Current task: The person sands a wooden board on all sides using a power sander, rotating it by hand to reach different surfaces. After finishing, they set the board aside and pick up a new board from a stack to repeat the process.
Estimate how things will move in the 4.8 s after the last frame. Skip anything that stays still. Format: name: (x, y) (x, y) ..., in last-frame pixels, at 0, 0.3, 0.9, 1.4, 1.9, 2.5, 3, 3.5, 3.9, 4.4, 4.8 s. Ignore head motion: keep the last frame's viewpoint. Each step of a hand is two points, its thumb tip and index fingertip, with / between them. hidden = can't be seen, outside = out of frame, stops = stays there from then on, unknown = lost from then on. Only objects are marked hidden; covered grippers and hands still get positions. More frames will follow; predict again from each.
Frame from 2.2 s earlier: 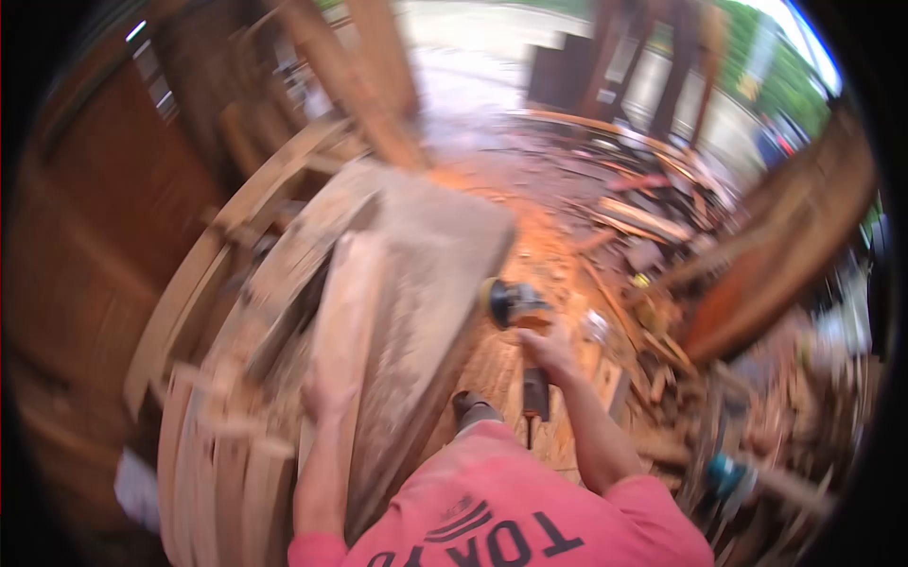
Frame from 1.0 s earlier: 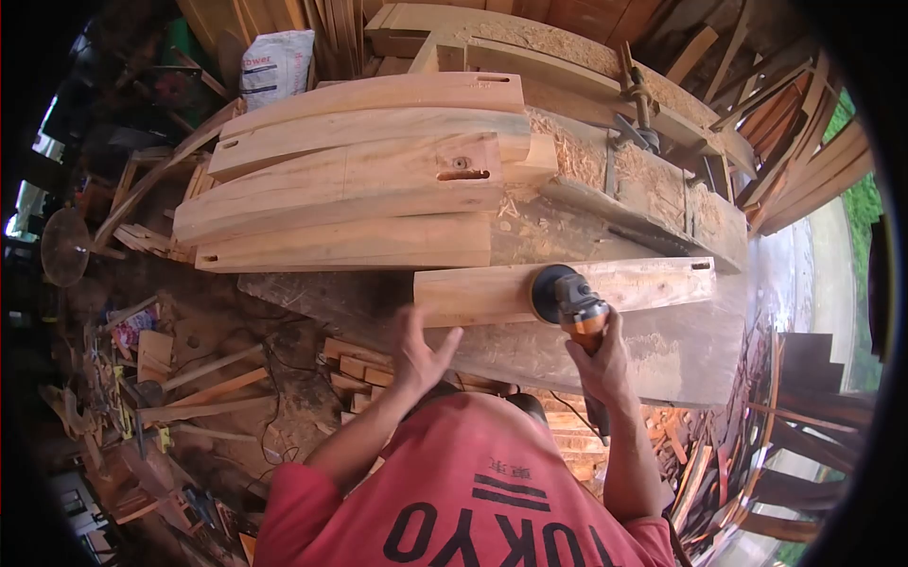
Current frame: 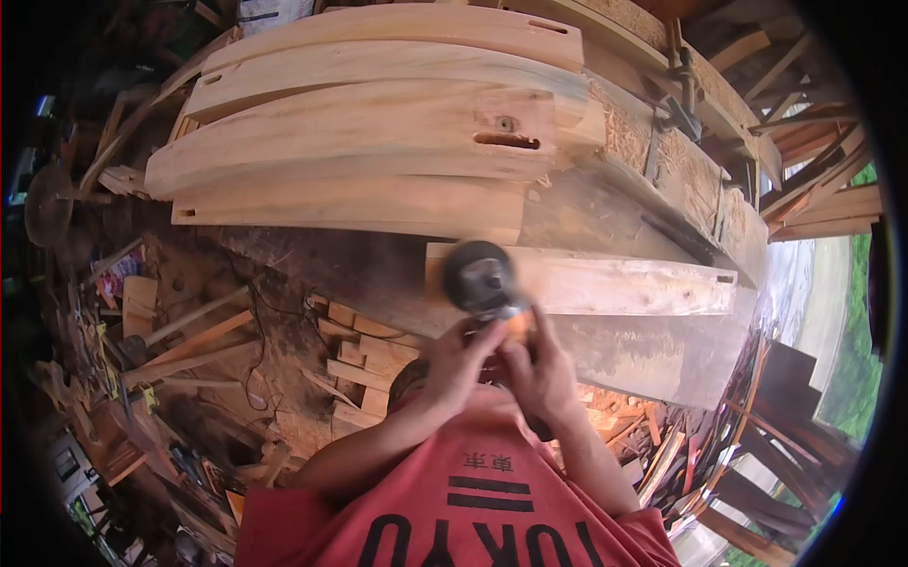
orange and black power sander: (506, 319) (487, 316) (509, 310) (545, 311) (513, 311) (600, 313) (703, 315) (476, 309) (573, 317) (604, 327) (707, 342)
left hand: (498, 321)/(505, 323) (478, 323)/(488, 324) (508, 319)/(507, 317) (544, 319)/(547, 318) (510, 320)/(520, 314) (425, 238)/(424, 239) (421, 240)/(426, 239) (380, 243)/(420, 247) (404, 233)/(427, 238) (420, 238)/(423, 237) (418, 239)/(415, 237)
right hand: (508, 342)/(536, 294) (492, 346)/(519, 296) (514, 336)/(542, 297) (548, 336)/(571, 303) (500, 349)/(549, 299) (586, 334)/(627, 310) (693, 318)/(712, 323) (465, 336)/(511, 297) (553, 335)/(597, 314) (591, 345)/(631, 326) (695, 345)/(714, 350)

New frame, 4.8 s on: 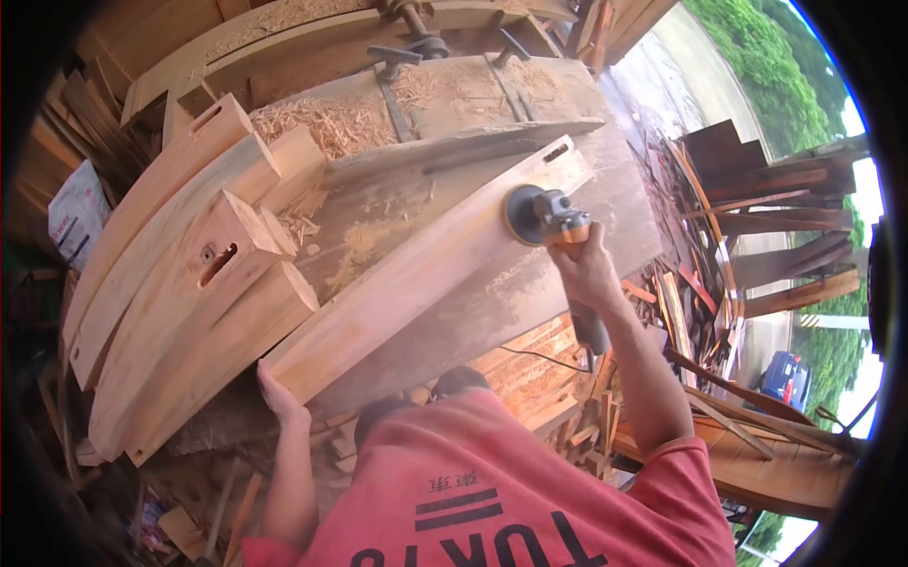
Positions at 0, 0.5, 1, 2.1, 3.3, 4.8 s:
orange and black power sander: (566, 231) (504, 250) (479, 261) (367, 352) (418, 292) (507, 231)
wooden board with a slot: (434, 259) (429, 256) (419, 226) (415, 232) (434, 263) (449, 251)
left hand: (257, 363)/(264, 357) (257, 365)/(265, 352) (286, 322)/(288, 317) (265, 360)/(272, 348) (261, 377)/(272, 357) (500, 239)/(499, 245)
right hand: (554, 246)/(583, 230) (499, 276)/(524, 239) (477, 297)/(504, 262) (390, 395)/(401, 369) (407, 322)/(443, 284) (534, 242)/(519, 204)

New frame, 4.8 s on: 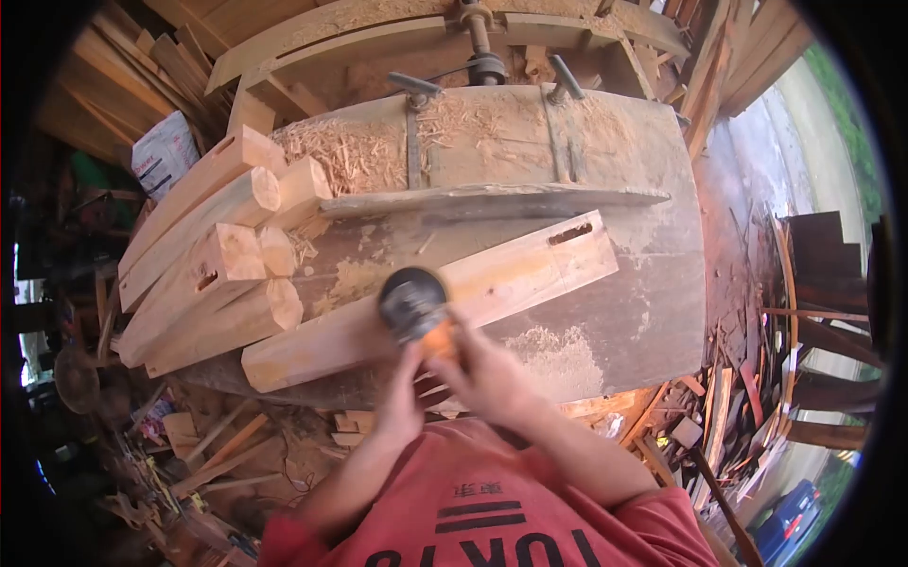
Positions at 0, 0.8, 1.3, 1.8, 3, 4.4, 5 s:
orange and black power sander: (430, 332) (578, 269) (631, 254) (566, 290) (466, 339) (489, 332) (482, 324)
left hand: (411, 341)/(435, 337) (571, 270)/(571, 280) (637, 242)/(626, 266) (559, 278)/(561, 284) (444, 346)/(468, 338) (472, 335)/(491, 329) (473, 332)/(485, 321)
right hand: (438, 360)/(461, 303) (582, 295)/(597, 263) (632, 273)/(646, 249) (579, 316)/(595, 264) (487, 366)/(501, 316) (512, 357)/(524, 312) (493, 355)/(511, 310)

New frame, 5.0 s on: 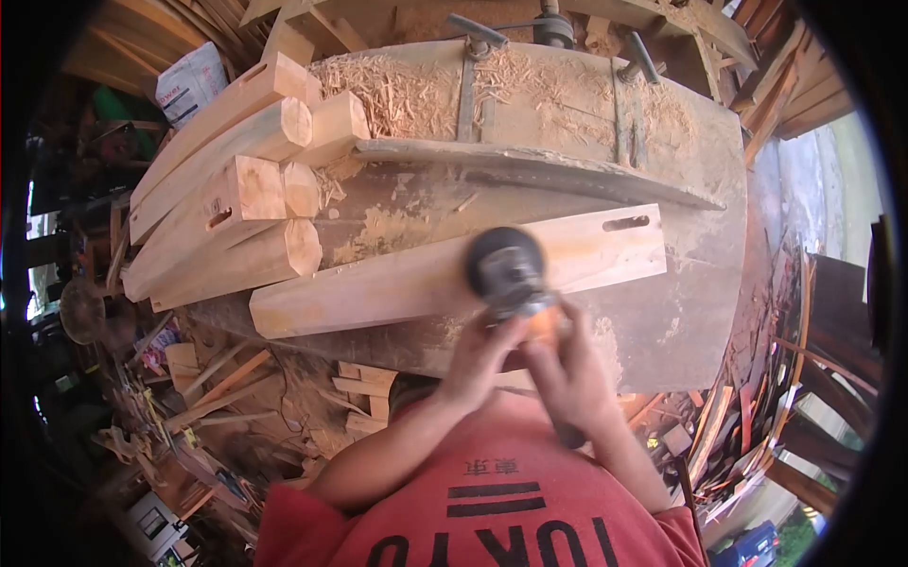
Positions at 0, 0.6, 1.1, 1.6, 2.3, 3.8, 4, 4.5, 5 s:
orange and black power sander: (525, 308) (564, 328) (363, 340) (470, 330) (252, 342) (631, 258) (611, 264) (684, 253) (430, 316)
left hand: (515, 317)/(526, 303) (560, 336)/(562, 329) (347, 349)/(372, 340) (452, 343)/(470, 335) (238, 350)/(267, 344) (252, 291)/(256, 289) stops
right hand: (532, 344)/(557, 297) (566, 356)/(590, 318) (361, 370)/(391, 327) (476, 361)/(498, 328) (257, 373)/(266, 325) (606, 278)/(652, 270) (588, 285)/(635, 276) (665, 269)/(701, 267) (421, 348)/(471, 310)

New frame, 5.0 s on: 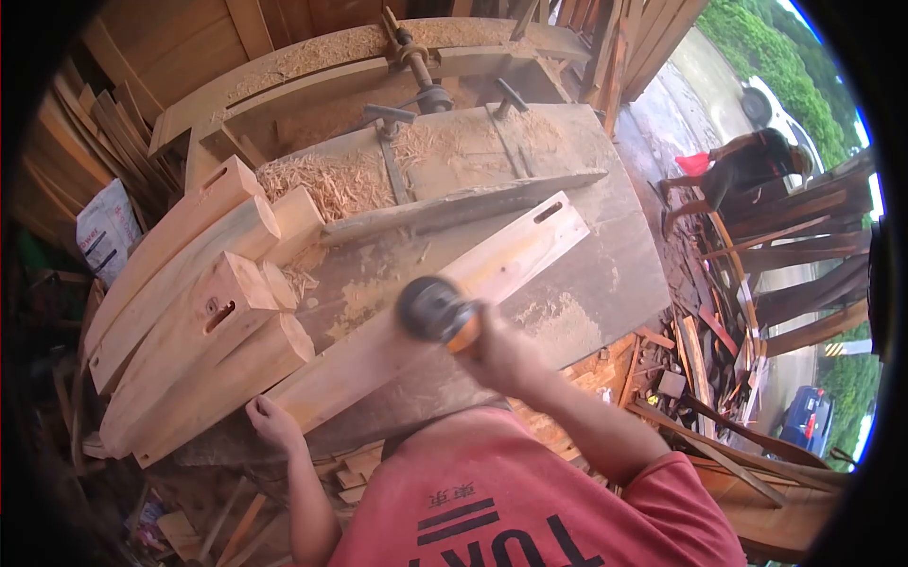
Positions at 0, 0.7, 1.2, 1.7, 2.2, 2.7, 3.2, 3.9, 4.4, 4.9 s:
orange and black power sander: (454, 323) (574, 221) (593, 217) (435, 333) (561, 255) (487, 292) (538, 269) (611, 230) (423, 351) (355, 408)
wooden board with a slot: (428, 310) (427, 313) (431, 310) (429, 312) (430, 318) (435, 316) (436, 316) (435, 309) (413, 324) (411, 331)
left hand: (258, 395)/(258, 397) (256, 399)/(256, 398) (255, 398)/(256, 399) (257, 397)/(258, 397) (258, 397)/(259, 398) (258, 398)/(258, 398) (255, 399)/(255, 399) (256, 399)/(254, 400) (260, 403)/(263, 399) (245, 420)/(267, 405)
right hand: (460, 350)/(481, 305) (566, 236)/(591, 221) (583, 234)/(607, 222) (443, 359)/(465, 315) (543, 276)/(570, 260) (483, 321)/(508, 283) (538, 289)/(564, 264) (601, 247)/(624, 237) (423, 376)/(441, 331) (357, 433)/(363, 394)

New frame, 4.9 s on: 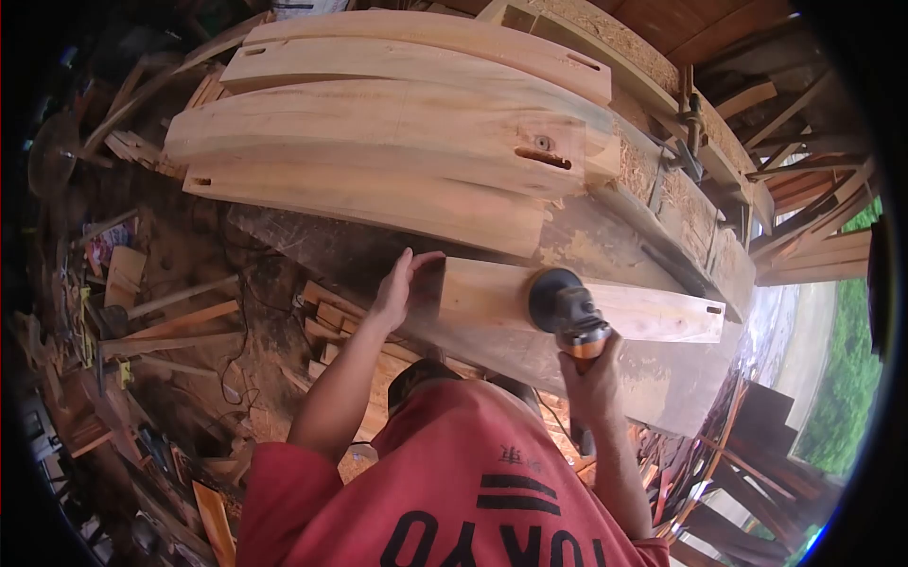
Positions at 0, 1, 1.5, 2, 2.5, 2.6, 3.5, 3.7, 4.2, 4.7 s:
orange and black power sander: (582, 335) (669, 334) (479, 314) (549, 318) (696, 327) (711, 328) (741, 343) (715, 344) (706, 349) (700, 348)
wooden board with a slot: (585, 305) (587, 304) (580, 305) (587, 304) (609, 311) (609, 309) (597, 307) (601, 304) (598, 306) (590, 299)
left hand: (407, 248)/(441, 255) (417, 252)/(440, 255) (407, 249)/(442, 258) (418, 241)/(447, 254) (462, 251)/(451, 255) (459, 252)/(450, 255) stops
right hand: (563, 354)/(599, 329) (656, 344)/(682, 332) (474, 344)/(515, 302) (534, 339)/(572, 310) (685, 337)/(705, 333) (703, 336)/(719, 336) (733, 347)/(742, 352) (706, 354)/(719, 352) (699, 359)/(714, 356) (698, 364)/(714, 355)

